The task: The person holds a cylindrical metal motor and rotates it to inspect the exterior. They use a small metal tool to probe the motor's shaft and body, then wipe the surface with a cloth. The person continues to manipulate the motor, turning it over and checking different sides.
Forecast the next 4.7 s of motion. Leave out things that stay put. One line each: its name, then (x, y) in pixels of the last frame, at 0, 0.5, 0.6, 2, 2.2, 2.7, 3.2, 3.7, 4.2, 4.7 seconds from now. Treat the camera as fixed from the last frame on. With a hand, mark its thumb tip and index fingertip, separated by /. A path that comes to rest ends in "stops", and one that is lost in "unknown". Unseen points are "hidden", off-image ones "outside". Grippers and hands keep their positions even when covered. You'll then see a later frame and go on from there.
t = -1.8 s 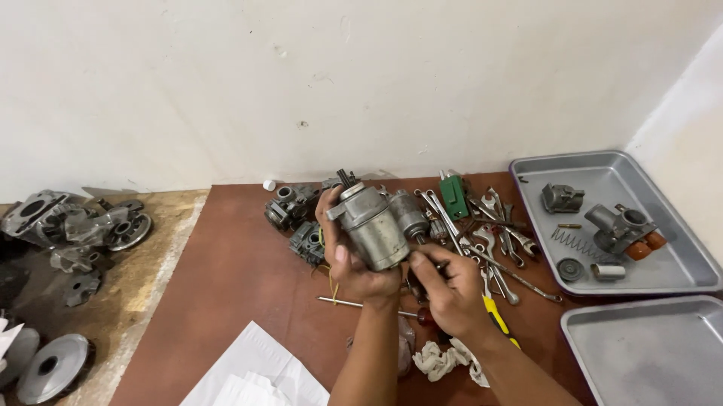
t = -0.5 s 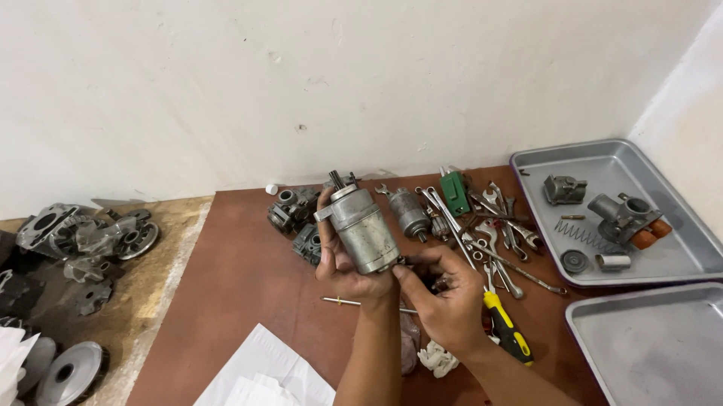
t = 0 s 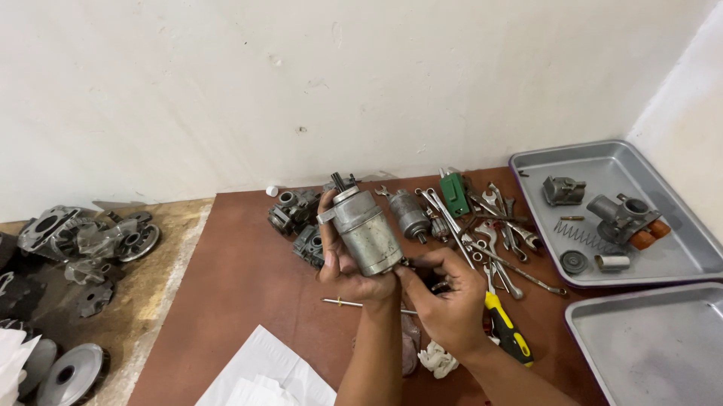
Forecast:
cylindrical metal starter motor: (365, 230) (366, 231) (366, 231) (376, 235) (372, 237) (369, 233) (367, 234) (362, 235) (339, 240) (347, 255)
small black-handled metal tool: (430, 280) (432, 278) (438, 281) (428, 276) (430, 276) (432, 275) (431, 272) (430, 274) (437, 303) (428, 300)
long thin metal bolt: (404, 263) (404, 263) hidden hidden hidden hidden hidden (405, 268) (398, 280) hidden
left hand: (332, 255)/(334, 189) (333, 256)/(334, 191) (332, 257)/(333, 191) (341, 262)/(351, 193) (334, 259)/(329, 205) (333, 258)/(340, 190) (330, 261)/(335, 192) (325, 265)/(328, 191) (296, 277)/(296, 196) (305, 295)/(314, 207)
right hand: (400, 276)/(410, 268) (401, 277)/(404, 266) (413, 269)/(401, 268) (404, 278)/(403, 255) (417, 272)/(397, 261) (402, 274)/(402, 268) (407, 275)/(403, 278) (402, 275)/(402, 271) (412, 303)/(408, 304) (401, 284)/(393, 305)

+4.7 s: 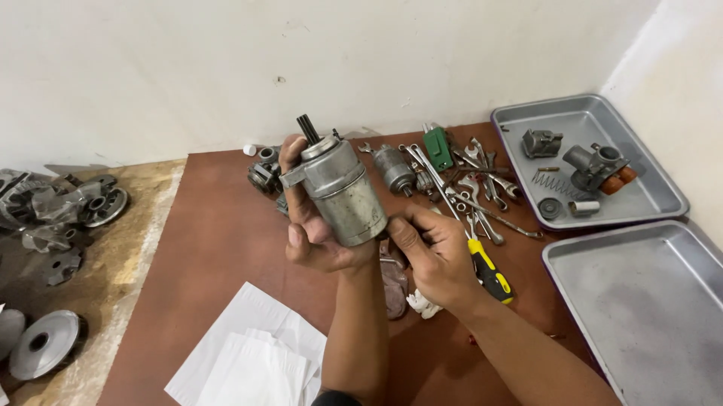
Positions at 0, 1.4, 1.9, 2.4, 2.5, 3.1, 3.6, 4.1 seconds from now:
cylindrical metal starter motor: (341, 191) (359, 189) (367, 187) (397, 187) (402, 185) (401, 196) stops
small black-handled metal tool: (420, 235) (432, 235) (430, 228) (444, 235) (448, 234) (456, 231) (453, 239) (456, 244)
left hand: (301, 231)/(304, 143) (328, 237)/(326, 141) (327, 231)/(323, 146) (359, 230)/(374, 125) (333, 219)/(358, 102) (357, 171)/(388, 114) (355, 155)/(380, 132) (363, 155)/(393, 137)
right hand: (394, 221)/(386, 243) (393, 237)/(397, 227) (408, 240)/(396, 199) (415, 233)/(407, 205) (421, 230)/(412, 196) (404, 234)/(437, 192) (395, 233)/(438, 200) (402, 241)/(443, 210)

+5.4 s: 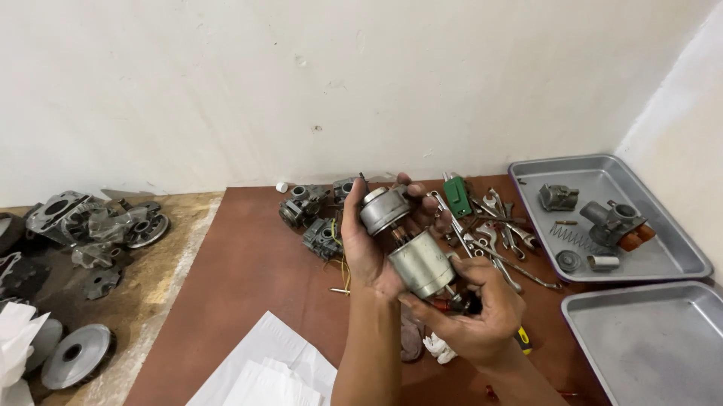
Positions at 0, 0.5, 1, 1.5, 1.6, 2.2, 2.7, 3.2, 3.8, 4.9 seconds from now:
cylindrical metal starter motor: (409, 246) (402, 248) (387, 251) (387, 249) (387, 248) (392, 245) (394, 244) (393, 251) (414, 244) (387, 249)
small black-handled metal tool: (464, 301) (456, 302) (465, 303) (467, 307) (467, 307) (461, 306) (461, 309) (477, 288) hidden (464, 299)
long thin metal bolt: hidden hidden (433, 290) (429, 286) (430, 284) (435, 275) (432, 282) hidden hidden (416, 296)
left hand: (357, 183)/(400, 177) (350, 193)/(400, 183) (337, 199)/(373, 189) (337, 199)/(372, 188) (336, 201)/(373, 185) (333, 201)/(371, 181) (349, 195)/(386, 185) (338, 216)/(372, 191) (401, 234)/(404, 197) (344, 191)/(391, 191)
right hand: (408, 301)/(455, 271) (399, 300)/(442, 271) (426, 302)/(438, 278) (428, 295)/(438, 285) (427, 294)/(437, 283) (432, 284)/(442, 271) (427, 291)/(442, 280) (435, 293)/(440, 258) (443, 276)/(438, 253) (424, 307)/(436, 284)

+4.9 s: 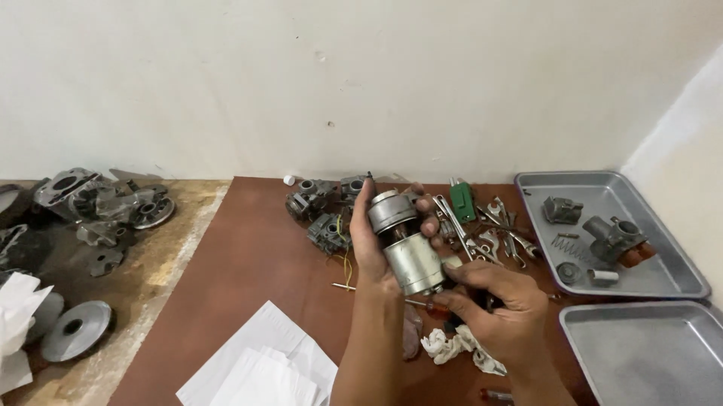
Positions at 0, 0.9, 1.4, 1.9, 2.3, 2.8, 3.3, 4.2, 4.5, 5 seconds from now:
cylindrical metal starter motor: (406, 244) (408, 243) (411, 239) (413, 242) (419, 245) (412, 243) (426, 256) (427, 258) (429, 256) (434, 254)
small black-handled metal tool: (480, 299) (480, 311) (475, 317) (484, 309) (492, 303) (497, 292) (479, 290) (482, 294) (486, 295) (494, 294)
left hand: (367, 183)/(414, 186) (376, 185)/(417, 185) (378, 185)/(418, 184) (378, 185)/(421, 183) (370, 187)/(416, 184) (368, 189)/(411, 183) (393, 194)/(438, 196) (402, 192)/(449, 198) (406, 191)/(450, 199) (400, 189)/(450, 197)
right hand: (439, 304)/(453, 281) (429, 312)/(453, 283) (442, 294)/(452, 284) (459, 301)/(454, 283) (449, 301)/(455, 242) (447, 292)/(455, 244) (445, 304)/(441, 243) (447, 318)/(438, 246) (444, 317)/(436, 247) (443, 315)/(443, 238)

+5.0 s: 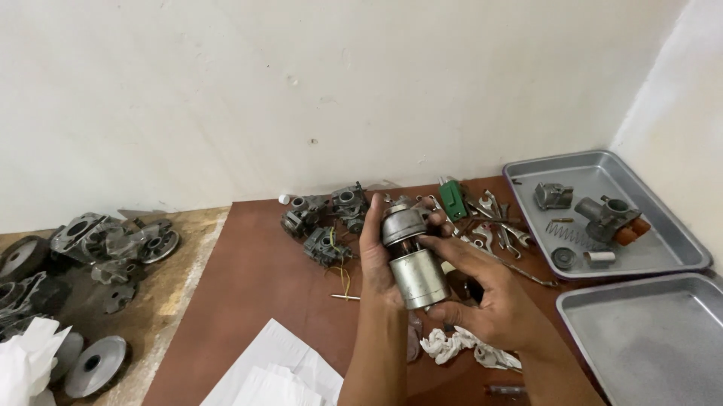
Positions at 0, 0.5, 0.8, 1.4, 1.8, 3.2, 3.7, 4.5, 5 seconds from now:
cylindrical metal starter motor: (413, 257) (415, 257) (412, 258) (409, 256) (411, 255) (400, 263) (396, 248) (402, 248) (401, 245)
left hand: (376, 199)/(425, 201) (381, 201)/(425, 199) (378, 201)/(422, 200) (378, 203)/(421, 200) (381, 205)/(423, 201) (369, 238)/(400, 200) (360, 219)/(373, 190) (371, 220)/(376, 192) (364, 208)/(385, 186)
right hand: (425, 316)/(420, 241) (428, 321)/(426, 249) (429, 318)/(425, 246) (428, 307)/(426, 246) (429, 308)/(427, 246) (427, 309)/(440, 270) (431, 280)/(444, 258) (439, 268)/(443, 261) (447, 267)/(447, 259)

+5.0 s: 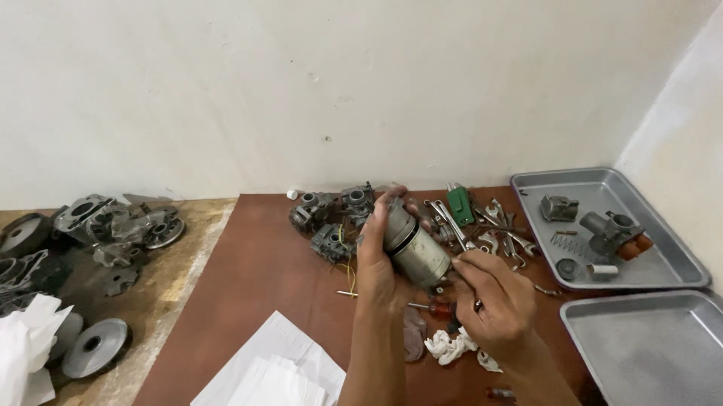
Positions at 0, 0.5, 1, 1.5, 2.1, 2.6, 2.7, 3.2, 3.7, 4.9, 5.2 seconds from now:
small black-handled metal tool: (478, 302) (488, 288) (486, 283) (481, 281) (471, 286) (467, 293) (467, 293) (466, 299) (465, 299) (463, 309) (464, 307)
left hand: (381, 208)/(401, 188) (393, 219)/(399, 190) (394, 219)/(408, 181) (378, 208)/(392, 189) (371, 210)/(397, 190) (382, 208)/(402, 192) (383, 208)/(403, 193) (372, 205)/(408, 194) (367, 203)/(407, 198) (342, 215)/(397, 197) (340, 211)/(403, 204)
right hand: (456, 271)/(458, 263) (459, 268)/(466, 261) (454, 269)/(451, 273) (450, 268)/(454, 254) (420, 288)/(443, 236) (427, 282)/(436, 239) (427, 281)/(438, 237) (419, 286)/(437, 240) (415, 289)/(436, 239) (412, 301)/(445, 268) (414, 296)/(444, 266)

